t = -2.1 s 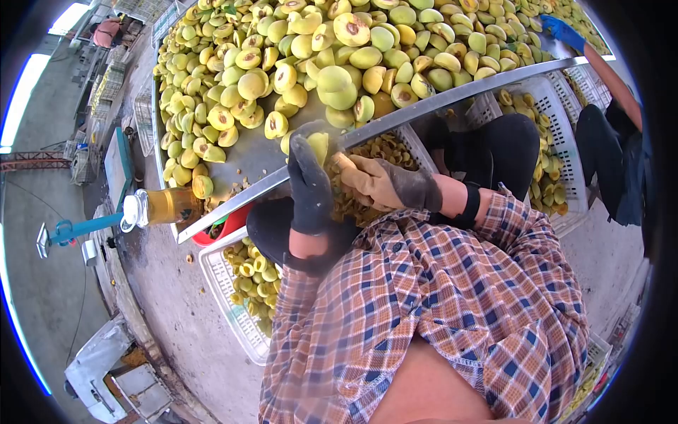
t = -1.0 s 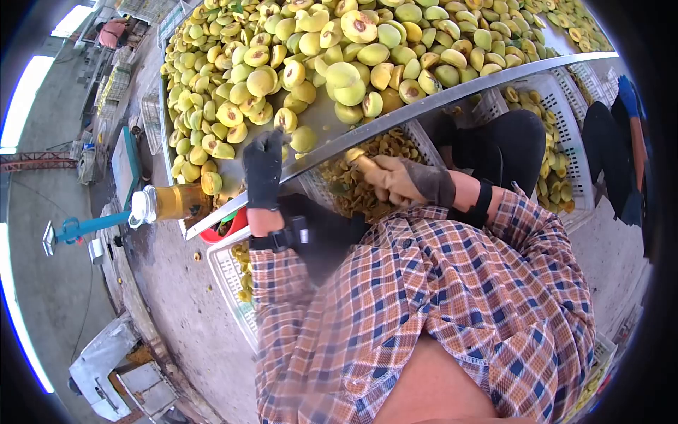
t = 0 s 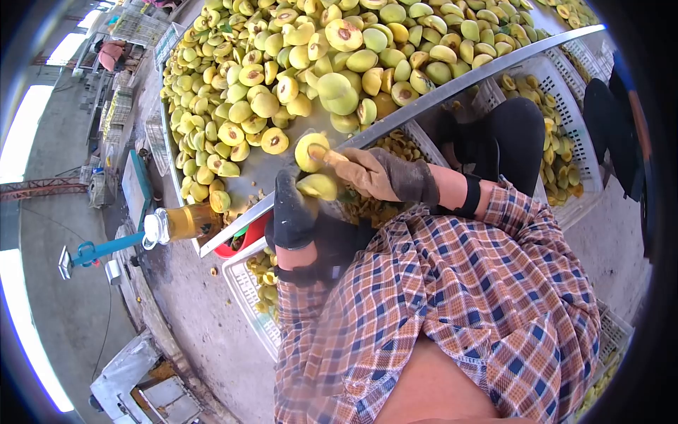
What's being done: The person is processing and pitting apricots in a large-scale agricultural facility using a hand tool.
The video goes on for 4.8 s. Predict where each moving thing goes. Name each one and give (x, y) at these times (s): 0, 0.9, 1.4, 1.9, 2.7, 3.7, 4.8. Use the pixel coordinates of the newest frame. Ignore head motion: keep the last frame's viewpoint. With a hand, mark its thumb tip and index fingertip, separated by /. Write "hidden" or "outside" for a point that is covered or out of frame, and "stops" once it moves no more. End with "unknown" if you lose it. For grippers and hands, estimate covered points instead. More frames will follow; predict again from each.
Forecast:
wooden-handled pitting tool: (332, 158) (375, 166) (367, 167) (332, 156) (336, 170) (378, 153) (351, 156)
yellow-green apricot half: (274, 141) (274, 141) (291, 133) (310, 157) (317, 157) hidden (336, 193)
left hand: (306, 172)/(304, 154) (215, 249)/(226, 242) (291, 134)/(279, 125) (287, 153)/(305, 133) (288, 155)/(316, 140) (348, 125)/(325, 116) (319, 165)/(332, 139)
right hand: (338, 169)/(340, 174) (380, 166)/(385, 184) (371, 168)/(373, 186) (339, 167)/(346, 174) (343, 173)/(348, 203) (383, 161)/(376, 150) (363, 160)/(360, 190)

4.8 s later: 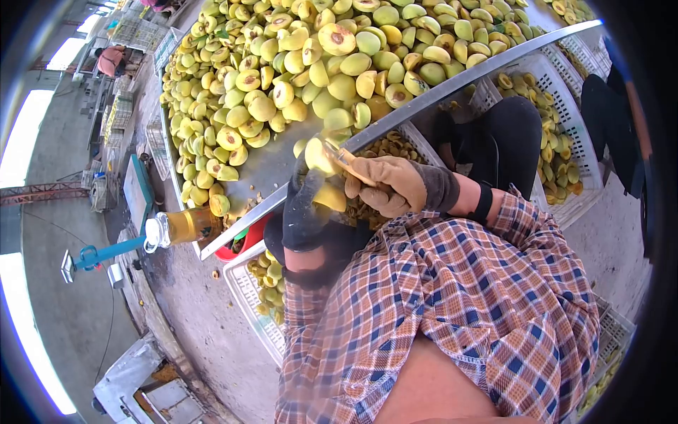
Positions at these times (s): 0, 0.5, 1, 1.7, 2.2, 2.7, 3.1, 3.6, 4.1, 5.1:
wooden-handled pitting tool: (343, 160) (346, 177) (352, 178) (357, 192) (369, 158) (372, 164) (366, 165) (338, 172) (380, 156) (360, 142)
yellow-green apricot half: (329, 196) (329, 205) (337, 208) (299, 207) hidden hidden hidden hidden hidden hidden
yellow-green apricot half: (321, 156) (325, 170) (330, 166) (290, 175) hidden hidden hidden hidden hidden hidden
yellow-green apricot half: (301, 148) (301, 148) (301, 148) (301, 148) (301, 148) (279, 148) (297, 150) (313, 161) (320, 162) (334, 165)
left hand: (312, 169)/(325, 143) (294, 174)/(320, 157) (316, 169)/(334, 161) (268, 175)/(298, 166) (239, 222)/(237, 213) (261, 142)/(282, 128) (277, 143)/(293, 126) (282, 133)/(308, 153) (344, 126)/(334, 108) (323, 149)/(324, 132)
right hand: (355, 163)/(353, 193) (359, 190)/(352, 189) (363, 187)/(365, 198) (362, 193)/(369, 199) (381, 164)/(378, 160) (380, 176)/(381, 165) (380, 173)/(371, 166) (352, 177)/(351, 193) (387, 167)/(384, 164) (369, 144)/(366, 167)

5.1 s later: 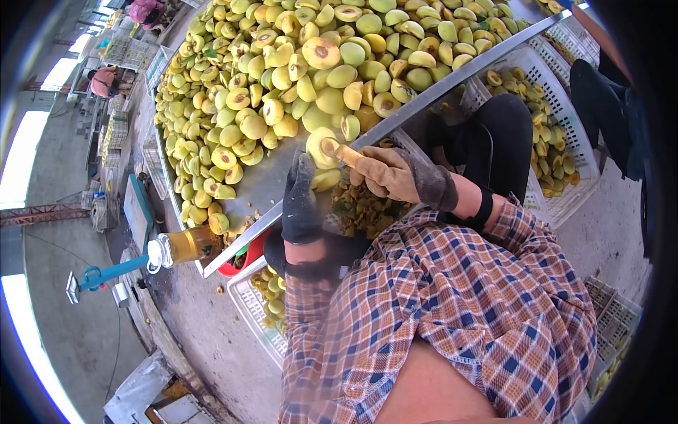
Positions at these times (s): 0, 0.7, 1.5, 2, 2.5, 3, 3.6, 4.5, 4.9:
wooden-handled pitting tool: (347, 156) (350, 168) (354, 186) (344, 198) (335, 213) (364, 178) (356, 170) (338, 183) (342, 183)
yellow-green apricot half: (325, 179) (320, 187) (331, 209) (317, 211) (304, 214) hidden hidden hidden hidden
yellow-green apricot half: (322, 146) (326, 161) (335, 178) (331, 174) (296, 184) hidden hidden hidden hidden
yellow-green apricot half: (324, 150) (324, 150) (324, 150) (324, 150) (324, 150) (324, 150) (290, 152) (312, 181) (317, 182)
left hand: (314, 164)/(314, 147) (318, 172)/(322, 157) (311, 167)/(331, 161) (310, 166)/(329, 164) (269, 185)/(296, 175) (228, 273)/(234, 266) (291, 150)/(294, 138) (281, 174)/(310, 155) (295, 175)/(312, 157)
right hand: (356, 158)/(356, 180) (364, 177)/(355, 190) (357, 179)/(355, 196) (345, 188)/(364, 229) (343, 212)/(357, 239) (372, 181)/(366, 184) (358, 186)/(357, 184) (345, 198)/(338, 184) (350, 206)/(347, 204)

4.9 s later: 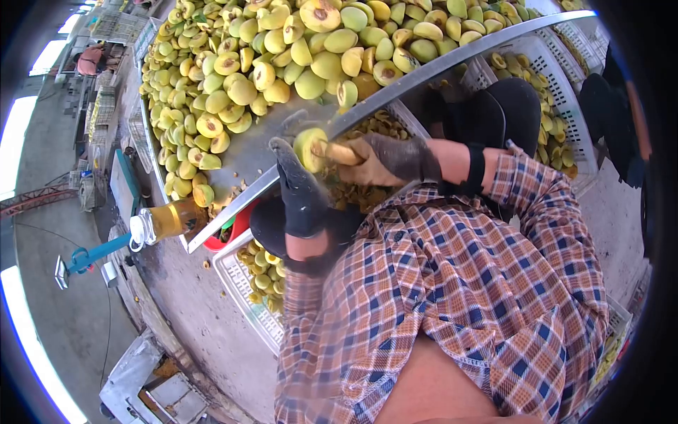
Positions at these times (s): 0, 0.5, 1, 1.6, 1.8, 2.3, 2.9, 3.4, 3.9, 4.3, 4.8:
wooden-handled pitting tool: (337, 153) (329, 164) (342, 188) (370, 146) (351, 138) (348, 152) (353, 166) (354, 163) (366, 160) (361, 158) (303, 146)
yellow-green apricot half: (310, 149) (305, 154) (320, 175) (302, 149) (298, 143) (321, 171) (339, 181) (296, 190) hidden hidden hidden
yellow-green apricot half: (309, 85) (309, 85) (309, 85) (306, 86) (294, 111) (323, 138) (352, 144) (285, 161) hidden hidden hidden
yellow-green apricot half: hidden hidden hidden hidden hidden hidden hidden hidden hidden (230, 111) (271, 141)
left hand: (286, 140)/(306, 122) (265, 144)/(301, 130) (296, 134)/(322, 145) (315, 97)/(302, 76) (290, 122)/(288, 104) (305, 145)/(320, 120) (330, 137)/(343, 135) (253, 158)/(290, 147) (217, 167)/(208, 157) (235, 111)/(222, 107) (239, 139)/(261, 116)
right hand: (345, 178)/(341, 175) (324, 191)/(316, 188) (337, 206)/(327, 198) (370, 168)/(364, 165) (352, 158)/(347, 157) (344, 178)/(345, 176) (358, 195)/(340, 191) (362, 181)/(361, 175) (364, 181)/(360, 174) (359, 175)/(363, 168) (302, 169)/(305, 170)

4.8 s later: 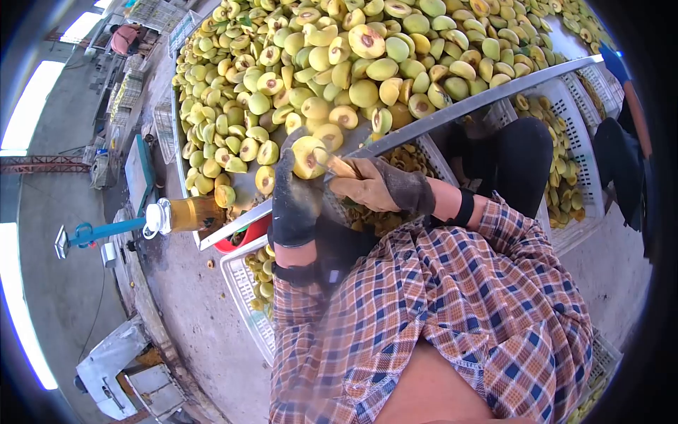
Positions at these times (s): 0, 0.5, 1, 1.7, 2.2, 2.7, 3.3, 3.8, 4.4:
wooden-handled pitting tool: (339, 166) (346, 177) (367, 182) (355, 187) (358, 187) (358, 215) (375, 192) (346, 173) (356, 184)
yellow-green apricot half: (308, 157) (325, 168) (344, 179) (334, 172) (342, 164) (344, 196) (326, 194) (314, 192) hidden
yellow-green apricot half: hidden hidden hidden (298, 176) (298, 176) (298, 176) (295, 168) (311, 157) (332, 169)
left hand: (280, 149)/(302, 131) (293, 157)/(319, 136) (330, 159)/(339, 153) (304, 161)/(338, 147) (327, 165)/(341, 150) (331, 170)/(358, 169) (296, 174)/(278, 156) (315, 161)/(304, 152) (334, 173)/(319, 156)
right hand: (335, 188)/(337, 189) (348, 200)/(345, 184) (374, 201)/(370, 195) (350, 216)/(351, 221) (347, 209)/(351, 217) (354, 243)/(356, 244) (371, 210)/(378, 218) (344, 197)/(344, 202) (351, 211)/(355, 219)

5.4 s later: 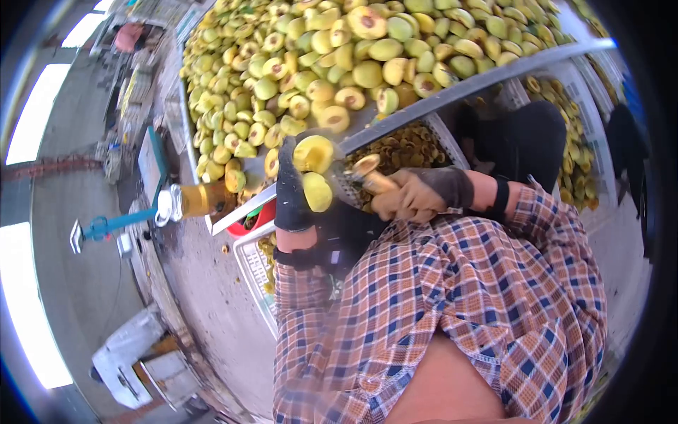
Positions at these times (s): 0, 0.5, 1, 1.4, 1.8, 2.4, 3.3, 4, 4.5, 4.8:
wooden-handled pitting tool: (377, 181) (393, 163) (363, 164) (341, 160) (345, 172) (380, 164) (343, 157) (354, 177) (363, 174) (365, 175)
yellow-orange apricot half: (272, 163) (272, 163) (269, 155) (311, 152) (324, 153) hidden hidden hidden hidden hidden
yellow-green apricot half: hidden hidden hidden (255, 152) (255, 152) (255, 152) (311, 156) (324, 167) (348, 162) hidden
left hand: (288, 142)/(319, 135) (240, 223)/(236, 217) (268, 150)/(271, 138) (282, 144)/(306, 124) (297, 138)/(320, 129) (244, 202)/(242, 200) (298, 166)/(295, 130) (307, 153)/(324, 138) (324, 152)/(340, 137) (335, 150)/(342, 134)
right hand: (388, 199)/(384, 207) (391, 183)/(396, 189) (364, 190)/(375, 196) (338, 185)/(344, 189) (350, 204)/(351, 208) (381, 188)/(386, 192) (338, 180)/(346, 186) (347, 200)/(353, 207) (352, 201)/(348, 203) (355, 214)/(354, 214)

